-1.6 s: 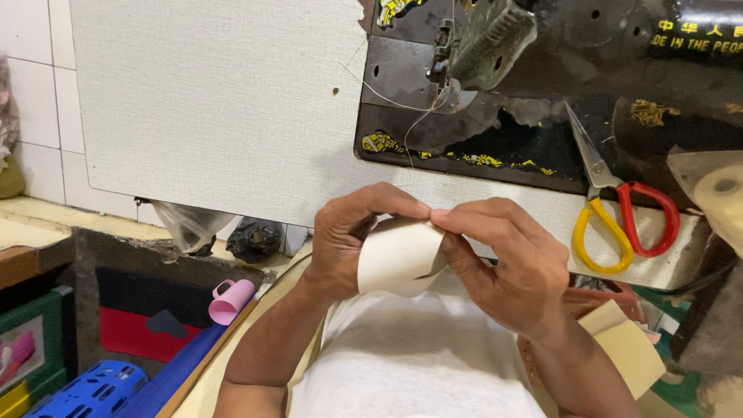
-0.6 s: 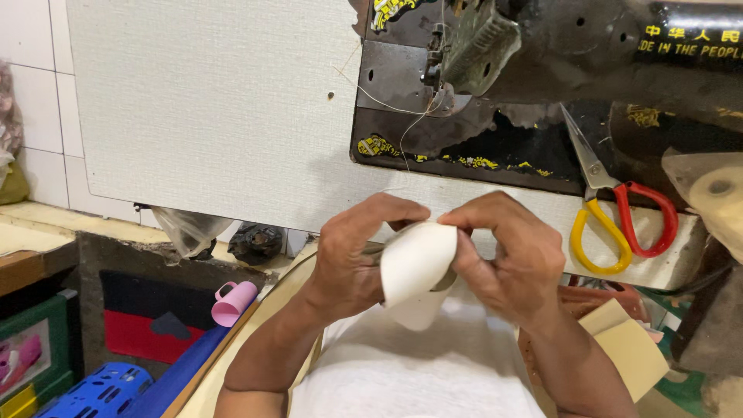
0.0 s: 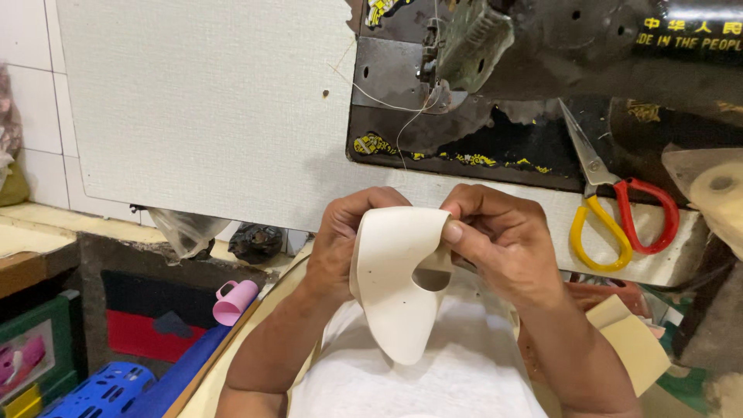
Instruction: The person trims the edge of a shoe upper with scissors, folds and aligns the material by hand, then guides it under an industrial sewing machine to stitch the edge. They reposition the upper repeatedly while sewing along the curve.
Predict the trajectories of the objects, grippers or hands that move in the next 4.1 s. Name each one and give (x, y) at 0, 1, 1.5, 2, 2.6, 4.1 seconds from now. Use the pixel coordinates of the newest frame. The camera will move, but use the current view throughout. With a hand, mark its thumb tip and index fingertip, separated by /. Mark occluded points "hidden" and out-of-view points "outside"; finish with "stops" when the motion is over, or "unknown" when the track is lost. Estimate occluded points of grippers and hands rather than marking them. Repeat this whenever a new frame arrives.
white shoe upper: (401, 276) (407, 212) (388, 141) (382, 134) (364, 115) (360, 111)
left hand: (384, 238)/(407, 227) (359, 151)/(356, 128) (404, 155)/(413, 104) (405, 141)/(422, 101) (397, 120)/(401, 97) (404, 121)/(406, 103)
right hand: (447, 227)/(443, 227) (436, 151)/(433, 161) (439, 105)/(441, 114) (450, 108)/(462, 112) (451, 123)/(435, 95) (453, 139)/(435, 110)

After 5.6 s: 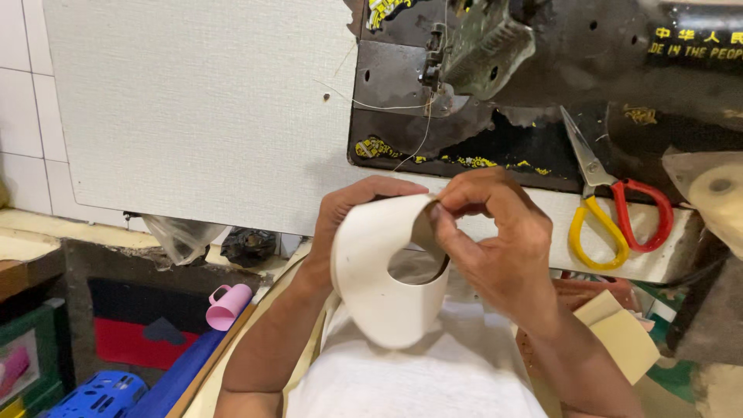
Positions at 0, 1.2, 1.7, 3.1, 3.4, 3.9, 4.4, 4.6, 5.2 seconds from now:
white shoe upper: (387, 267) (360, 250) (375, 252) (456, 256) (464, 251) (476, 254) (481, 267) (479, 271) (482, 282)
left hand: (410, 229)/(418, 195) (350, 212)/(351, 187) (381, 200)/(386, 182) (431, 237)/(455, 203) (476, 252)/(480, 208) (469, 268)/(485, 192) (464, 235)/(478, 203) (462, 234)/(477, 203) (468, 253)/(480, 211)
right hand: (436, 208)/(452, 195) (543, 217)/(557, 167) outside (488, 235)/(506, 230) (480, 239)/(501, 232) (483, 229)/(507, 230) (485, 232)/(508, 230) (479, 236)/(499, 217) (485, 241)/(496, 228)

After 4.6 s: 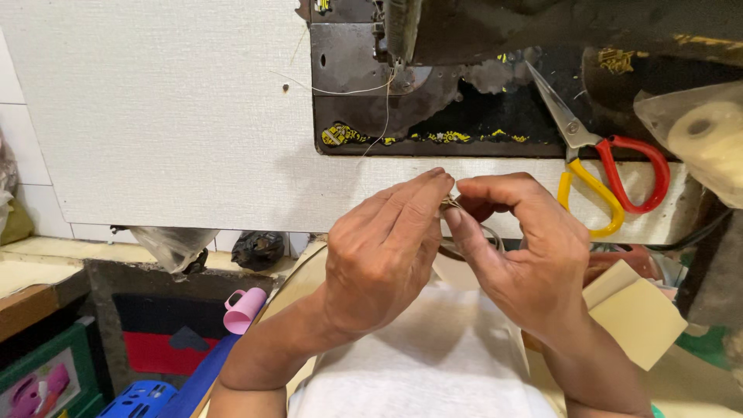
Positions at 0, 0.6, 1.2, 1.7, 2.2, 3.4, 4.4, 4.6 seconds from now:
white shoe upper: (453, 246) (457, 258) (410, 249) (410, 262) (407, 257) (401, 252) (410, 251) (401, 256)
left hand: (432, 210)/(438, 174) (439, 228)/(441, 181) (415, 239)/(417, 211) (415, 246)/(413, 216) (426, 248)/(423, 219) (416, 250)/(412, 225) (418, 236)/(424, 222) (401, 214)/(410, 210)
right hand: (454, 210)/(471, 188) (459, 215)/(467, 200) (433, 213)/(435, 203) (432, 228)/(440, 207) (439, 229)/(449, 209) (439, 253)/(445, 237) (443, 231)/(445, 223) (432, 213)/(430, 206)

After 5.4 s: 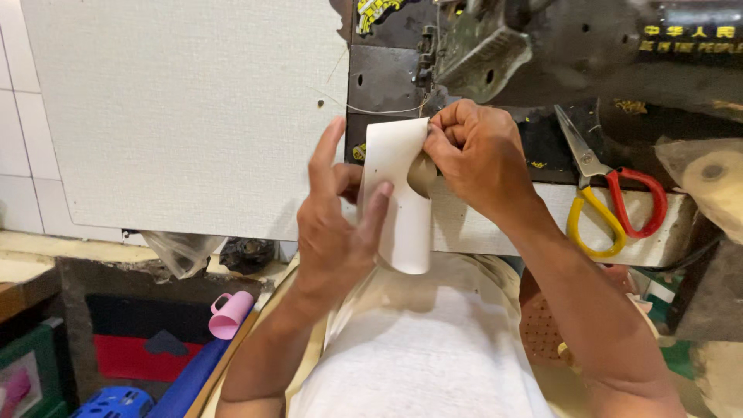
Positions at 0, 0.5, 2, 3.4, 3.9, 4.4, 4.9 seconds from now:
white shoe upper: (398, 192) (400, 151) (365, 142) (361, 140) stops
left hand: (393, 185)/(330, 114) (388, 133)/(353, 83) (393, 174)/(409, 134) (382, 167)/(407, 128) stops
right hand: (426, 132)/(431, 137) (418, 124)/(430, 130) (447, 157)/(435, 130) (431, 146)/(432, 147) (430, 135)/(426, 143) (428, 131)/(426, 145) (422, 136)/(427, 141)

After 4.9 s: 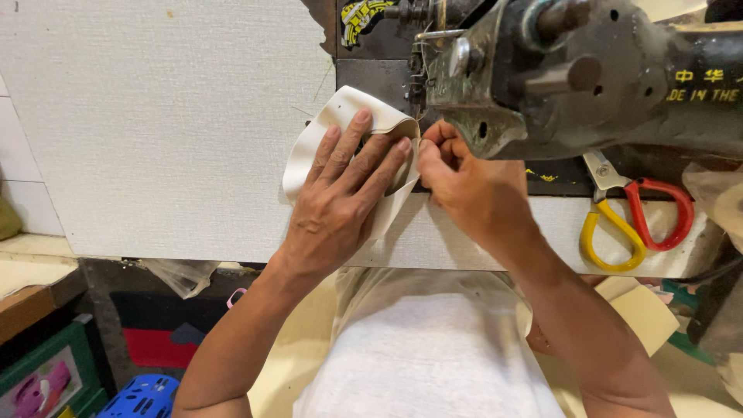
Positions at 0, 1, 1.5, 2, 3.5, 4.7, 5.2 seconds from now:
white shoe upper: (353, 156) (350, 153) (349, 154) (346, 125) (351, 101) (347, 92) (347, 91)
left hand: (380, 185)/(404, 142) (369, 182)/(404, 143) (374, 182)/(404, 142) (372, 150)/(401, 117) (419, 159)/(410, 112) (408, 157)/(413, 112) (421, 166)/(415, 117)
right hand: (421, 149)/(427, 153) (433, 141)/(430, 146) (421, 137)/(425, 150) (426, 109)/(429, 132) (443, 111)/(447, 124) (483, 142)/(481, 122) (463, 156)/(456, 129)

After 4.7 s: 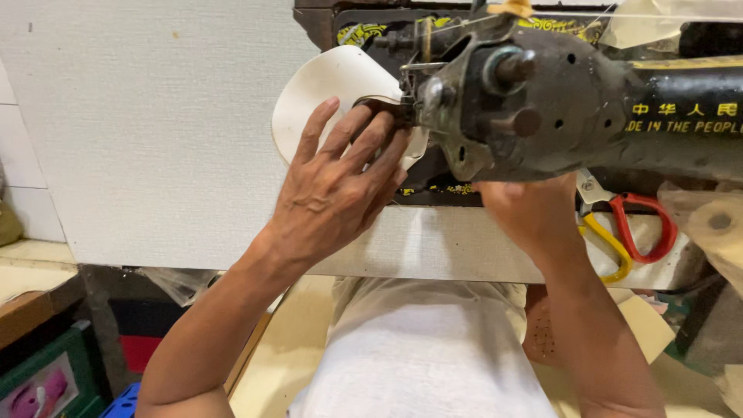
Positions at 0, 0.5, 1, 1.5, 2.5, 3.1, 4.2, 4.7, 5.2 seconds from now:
left hand: (400, 173)/(406, 131) (413, 182)/(407, 135) (394, 173)/(401, 129) (384, 168)/(398, 128) (383, 172)/(391, 144) (399, 180)/(397, 160) (409, 178)/(414, 129) (412, 167)/(419, 123) (412, 175)/(416, 127)
right hand: (473, 159)/(471, 140) (454, 172)/(448, 146) (454, 156)/(430, 129) (451, 153)/(435, 126) (436, 109)/(423, 62) (439, 120)/(422, 88) (464, 96)/(447, 65) (455, 154)/(430, 134) (453, 153)/(433, 135)

